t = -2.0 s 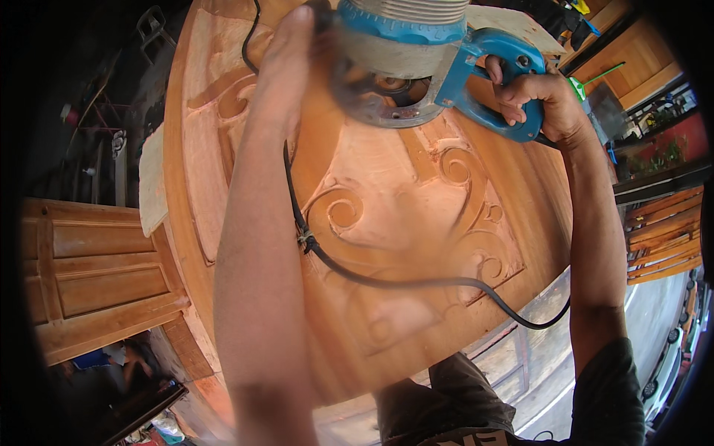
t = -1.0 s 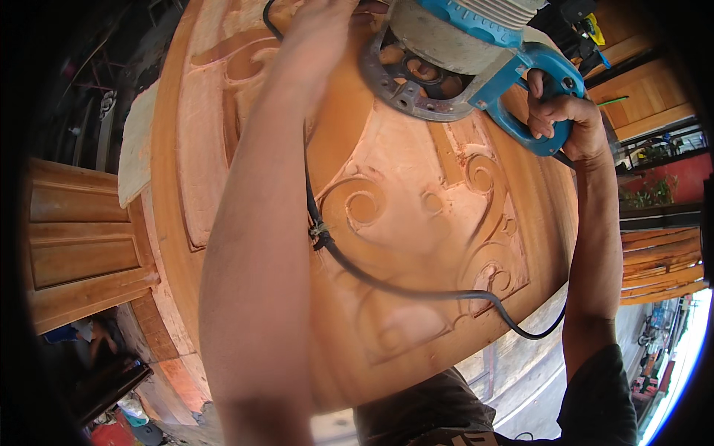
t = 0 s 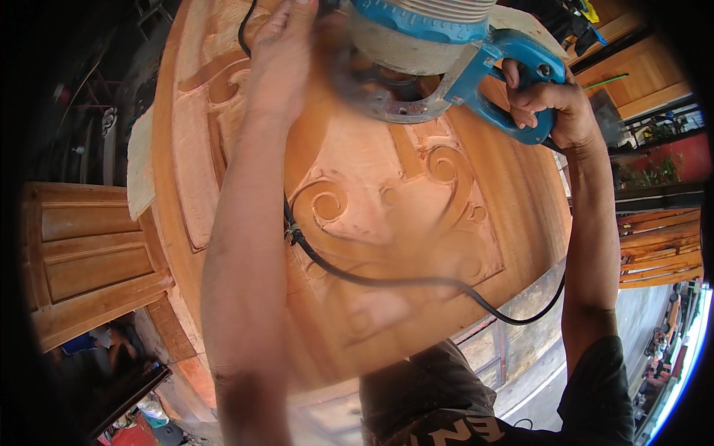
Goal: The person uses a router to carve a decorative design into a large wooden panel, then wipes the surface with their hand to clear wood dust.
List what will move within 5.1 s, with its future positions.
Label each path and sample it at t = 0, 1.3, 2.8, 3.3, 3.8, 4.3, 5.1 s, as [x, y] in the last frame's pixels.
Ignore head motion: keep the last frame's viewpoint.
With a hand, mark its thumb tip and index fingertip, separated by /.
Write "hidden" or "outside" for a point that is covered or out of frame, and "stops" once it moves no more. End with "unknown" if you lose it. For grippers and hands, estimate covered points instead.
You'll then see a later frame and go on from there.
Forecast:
blue and gray electric router: [415, 42] [386, 53] [390, 33] [398, 35] [413, 41] [427, 40] [464, 25]
left hand: outside [288, 10]/[309, 11] outside/[293, 4] [307, 3]/[294, 14] [332, 4]/[315, 8] [348, 1]/[335, 10] outside
right hand: [525, 100]/[511, 87] [487, 94]/[474, 82] [491, 77]/[477, 66] [499, 80]/[486, 68] [505, 84]/[496, 72] [515, 87]/[506, 74] [552, 80]/[539, 70]

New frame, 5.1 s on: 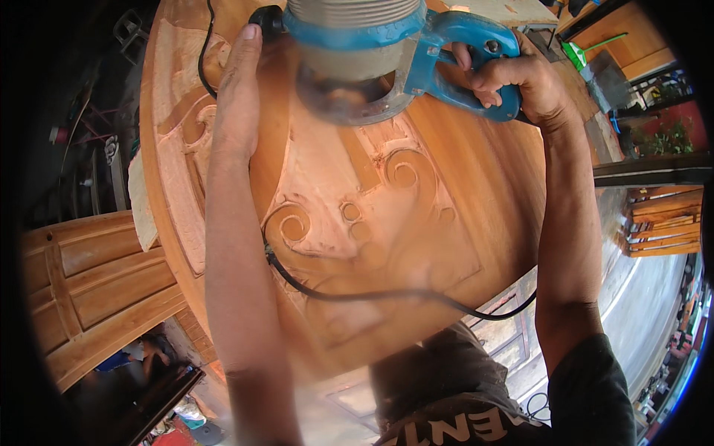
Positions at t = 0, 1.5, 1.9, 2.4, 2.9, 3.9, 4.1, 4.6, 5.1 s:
blue and gray electric router: [355, 47] [371, 53] [350, 55] [345, 53] [333, 66] [352, 67] [363, 62] [380, 62] [384, 66]
left hand: [255, 29]/[269, 34] [266, 28]/[278, 30] [247, 34]/[255, 32] [234, 31]/[248, 29] [226, 53]/[234, 38] [238, 45]/[250, 37] [249, 38]/[261, 34] [268, 37]/[286, 32] [270, 37]/[285, 32]
right hand: [481, 83]/[467, 70] [494, 94]/[478, 81] [477, 92]/[457, 79] [473, 87]/[459, 78] [464, 102]/[445, 91] [494, 118]/[478, 104] [500, 116]/[483, 104] [511, 114]/[493, 100] [513, 116]/[494, 101]

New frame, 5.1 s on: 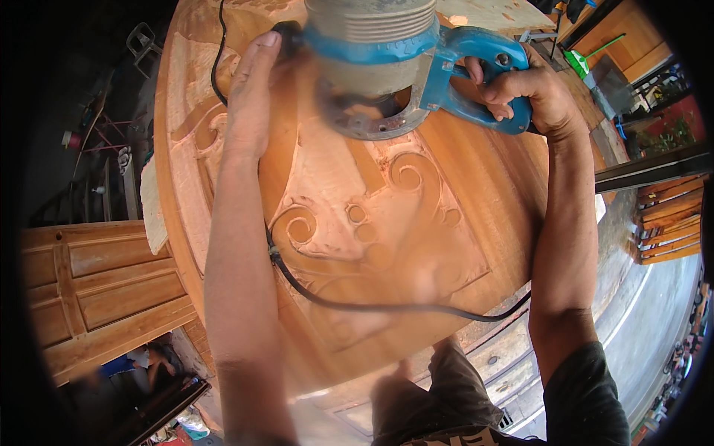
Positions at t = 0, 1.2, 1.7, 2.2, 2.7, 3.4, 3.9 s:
blue and gray electric router: [371, 59] [342, 81] [351, 88] [369, 83] [379, 68] [391, 57] [357, 69]
left hand: [273, 37]/[287, 37] [240, 64]/[250, 54] [242, 65]/[256, 59] [259, 64]/[269, 62] [270, 58]/[274, 58] [285, 42]/[293, 45] [248, 52]/[260, 50]
right hand: [495, 94]/[476, 83] [465, 108]/[451, 100] [486, 123]/[470, 111] [502, 123]/[484, 110] [511, 112]/[494, 97] [516, 101]/[501, 90] [487, 103]/[473, 93]

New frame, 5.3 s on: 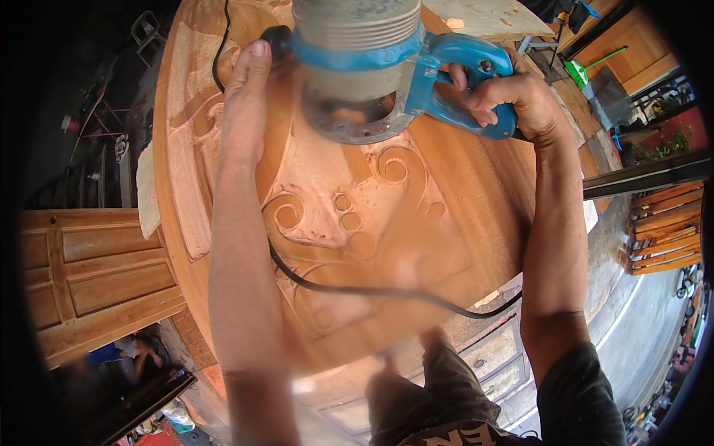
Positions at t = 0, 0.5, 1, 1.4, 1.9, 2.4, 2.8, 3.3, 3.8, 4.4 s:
blue and gray electric router: [359, 64] [372, 58] [378, 61] [371, 55] [353, 63] [339, 78] [340, 88] [362, 83] [384, 73] [401, 70]
left hand: [259, 48]/[265, 48] [279, 38]/[293, 45] [288, 34]/[292, 37] [281, 31]/[286, 31] [257, 39]/[265, 37] [242, 52]/[250, 44] [240, 60]/[249, 52] [259, 51]/[271, 50] [281, 42]/[291, 45] [300, 40]/[307, 43]
right hand: [478, 100]/[462, 90] [491, 99]/[473, 90] [491, 98]/[475, 90] [484, 92]/[471, 82] [466, 96]/[458, 91] [456, 107]/[444, 99] [460, 118]/[447, 108] [482, 120]/[469, 109] [502, 115]/[487, 105] [517, 114]/[499, 107]

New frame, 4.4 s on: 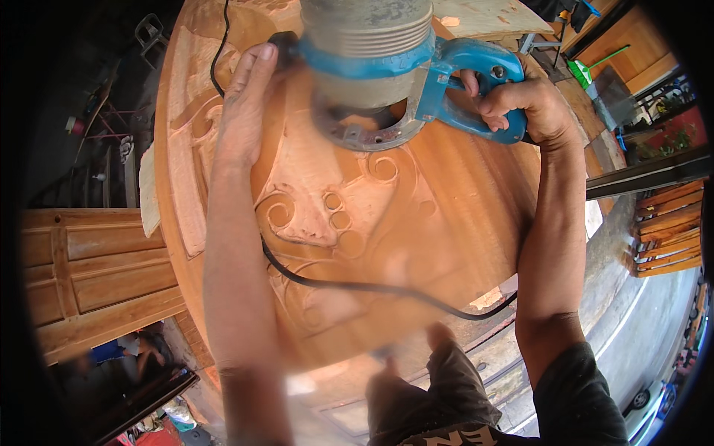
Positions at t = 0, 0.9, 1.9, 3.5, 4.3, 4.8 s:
blue and gray electric router: [367, 68] [334, 76] [331, 100] [371, 73] [357, 82] [339, 91]
left hand: [270, 48]/[282, 49] [238, 62]/[247, 56] [226, 78]/[244, 79] [268, 66]/[278, 63] [253, 65]/[266, 63] [236, 78]/[246, 68]
right hand: [491, 105]/[473, 99] [456, 105]/[444, 95] [470, 132]/[451, 116] [502, 116]/[493, 113] [481, 114]/[477, 109] [468, 120]/[457, 111]

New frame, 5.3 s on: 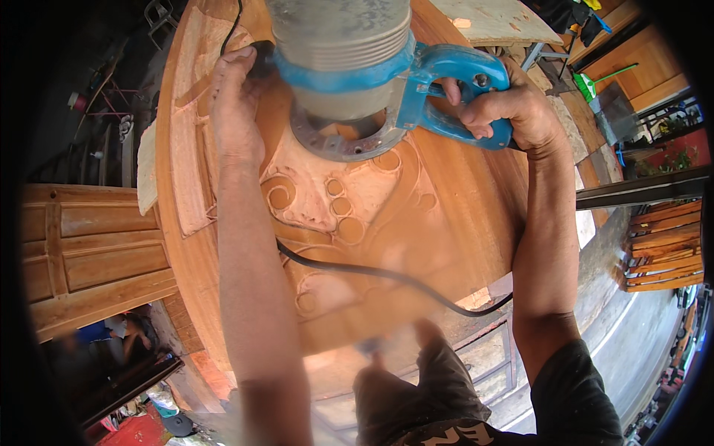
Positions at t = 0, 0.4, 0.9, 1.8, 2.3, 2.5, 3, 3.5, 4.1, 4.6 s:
blue and gray electric router: [346, 80] [350, 83] [365, 81] [390, 68] [382, 71] [377, 69] [361, 73] [344, 85] [353, 88] [377, 81]
left hand: [240, 59]/[253, 49] [243, 58]/[254, 52] [261, 52]/[275, 50] [285, 45]/[296, 45] [278, 45]/[287, 44] [270, 44]/[281, 43] [256, 46]/[267, 45] [239, 57]/[248, 57] [250, 53]/[258, 61] [268, 47]/[283, 53]
right hand: [470, 115]/[457, 104] [478, 119]/[462, 107] [488, 120]/[473, 107] [512, 122]/[498, 108] [503, 118]/[494, 111] [500, 117]/[489, 107] [489, 115]/[476, 106] [477, 125]/[464, 111] [487, 129]/[472, 114] [500, 125]/[487, 111]

